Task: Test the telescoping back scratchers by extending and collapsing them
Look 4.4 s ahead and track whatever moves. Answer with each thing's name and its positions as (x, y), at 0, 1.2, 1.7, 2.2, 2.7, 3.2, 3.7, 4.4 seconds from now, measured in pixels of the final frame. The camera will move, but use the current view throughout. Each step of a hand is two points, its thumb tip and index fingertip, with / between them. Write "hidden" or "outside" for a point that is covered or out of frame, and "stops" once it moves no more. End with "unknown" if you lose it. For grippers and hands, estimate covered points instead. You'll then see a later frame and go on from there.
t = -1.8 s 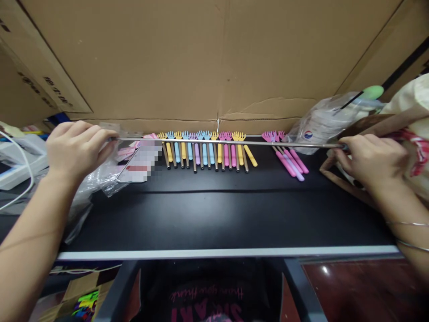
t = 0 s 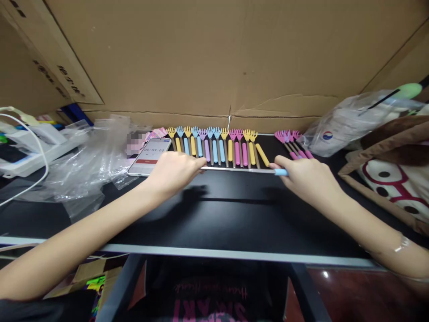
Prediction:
light blue telescoping back scratcher: (241, 170) (244, 179) (244, 156) (245, 150) (242, 147) (242, 146) (242, 150) (242, 150)
left hand: (197, 168)/(196, 169) (225, 169)/(218, 177) (174, 148)/(164, 153) (154, 142)/(148, 147) (130, 143)/(125, 148) (133, 142)/(134, 138) (135, 147)/(135, 143) (127, 143)/(128, 141)
right hand: (272, 166)/(280, 171) (239, 176)/(251, 178) (303, 159)/(319, 165) (332, 153)/(342, 161) (345, 153)/(354, 160) (346, 153)/(356, 156) (345, 157)/(353, 158) (348, 155)/(357, 151)

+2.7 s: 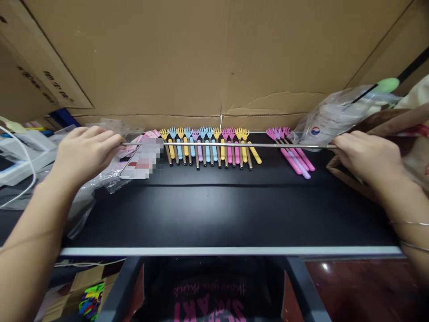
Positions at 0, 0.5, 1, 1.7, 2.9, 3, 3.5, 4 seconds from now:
light blue telescoping back scratcher: (231, 145) (231, 145) (232, 148) (232, 148) (238, 151) (239, 152) (240, 156) (236, 160)
left hand: (119, 146)/(115, 151) (123, 145)/(124, 141) (125, 150)/(125, 146) (116, 147)/(117, 145) (120, 149)/(121, 148) (121, 149)/(119, 149) (130, 154)/(129, 157) (150, 159)/(143, 164)
right hand: (330, 146)/(339, 153) (331, 146)/(341, 149) (331, 150)/(338, 151) (333, 148)/(342, 144) (338, 143)/(353, 141) (336, 144)/(352, 141) (328, 149)/(340, 146) (312, 158)/(315, 154)

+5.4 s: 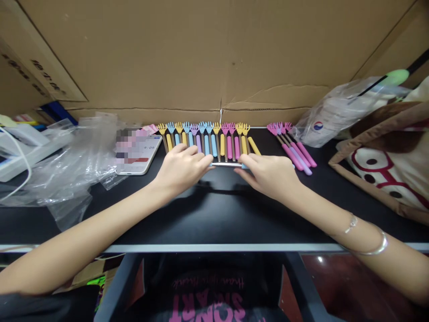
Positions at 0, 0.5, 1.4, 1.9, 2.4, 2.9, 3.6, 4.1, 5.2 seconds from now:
light blue telescoping back scratcher: (231, 165) (233, 171) (226, 135) (227, 141) (231, 145) (232, 147) (237, 169) (244, 177) (232, 138)
left hand: (207, 163)/(201, 166) (218, 170)/(205, 171) (97, 123)/(86, 135) (100, 133)/(94, 144) (113, 143)/(104, 147) (110, 140)/(104, 145) (205, 166)/(202, 171) (216, 173)/(211, 177) (111, 132)/(104, 142)
right hand: (237, 168)/(245, 166) (236, 172)/(245, 171) (334, 147)/(349, 152) (332, 157)/(338, 154) (334, 158)/(344, 153) (337, 149)/(346, 154) (250, 168)/(255, 170) (239, 174)/(245, 177) (335, 145)/(345, 151)

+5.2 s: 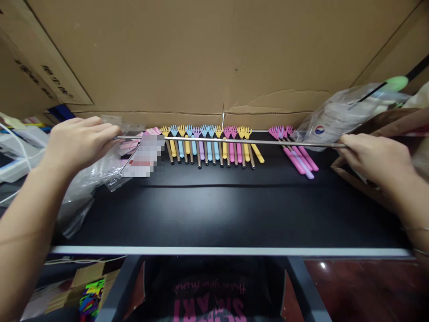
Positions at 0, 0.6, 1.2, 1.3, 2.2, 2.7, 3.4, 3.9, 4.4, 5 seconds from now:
light blue telescoping back scratcher: (235, 141) (238, 147) (244, 172) (244, 168) (235, 143) (236, 151) (229, 149) (211, 144) (215, 141) (214, 138)
left hand: (117, 135)/(110, 145) (134, 143)/(131, 148) (222, 173)/(215, 169) (223, 172)/(216, 168) (125, 139)/(116, 142) (121, 146)/(116, 147) (98, 128)/(94, 126) (80, 124)/(64, 114) (68, 129)/(58, 104) (41, 116)/(64, 109)
right hand: (337, 149)/(347, 155) (326, 154)/(335, 155) (247, 170)/(251, 171) (244, 169)/(248, 170) (334, 150)/(343, 151) (341, 158)/(347, 157) (339, 157)/(342, 156) (345, 158)/(344, 155) (363, 139)/(354, 139) (354, 131)/(360, 134)

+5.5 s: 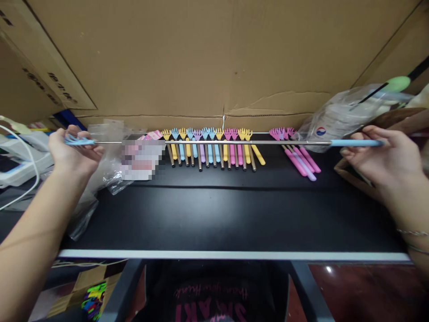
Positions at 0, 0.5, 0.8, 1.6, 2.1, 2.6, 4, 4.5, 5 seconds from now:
light blue telescoping back scratcher: (223, 142) (225, 144) (227, 144) (230, 145) (226, 147) (243, 166) (239, 165) (240, 148) (232, 143)
left hand: (74, 124)/(78, 132) (85, 129)/(78, 133) (93, 134)/(84, 133) (119, 124)/(120, 131) (138, 135)/(129, 136) (188, 168)/(186, 160) (216, 159)/(211, 163) (197, 141)/(186, 146) (138, 136)/(136, 137)
right hand: (368, 131)/(374, 137) (372, 128)/(370, 141) (368, 132)/(371, 141) (334, 141)/(338, 143) (331, 145)/(334, 141) (294, 164)/(288, 167) (236, 167)/(242, 166) (269, 153)/(279, 153) (313, 149)/(318, 152)

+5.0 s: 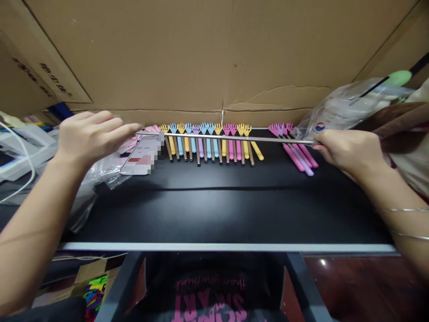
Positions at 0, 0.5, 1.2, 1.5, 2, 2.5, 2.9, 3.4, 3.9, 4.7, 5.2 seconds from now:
light blue telescoping back scratcher: (231, 138) (229, 134) (235, 137) (236, 139) (237, 137) (236, 143) (241, 153) (240, 169) (243, 145) (233, 137) (238, 142)
left hand: (136, 129)/(134, 131) (105, 124)/(101, 130) (122, 137)/(126, 133) (124, 139)/(126, 136) (123, 136)/(125, 131) (134, 142)/(136, 139) (174, 154)/(169, 152) (223, 169)/(215, 165) (199, 145)/(189, 143) (111, 128)/(103, 137) (155, 136)/(144, 141)
right hand: (312, 143)/(317, 147) (332, 137)/(342, 142) (332, 145)/(336, 142) (334, 142)/(341, 144) (342, 140)/(351, 143) (327, 144)/(335, 152) (290, 151)/(300, 159) (243, 169)/(254, 171) (270, 150)/(285, 151) (334, 147)/(351, 151) (305, 148)/(323, 154)

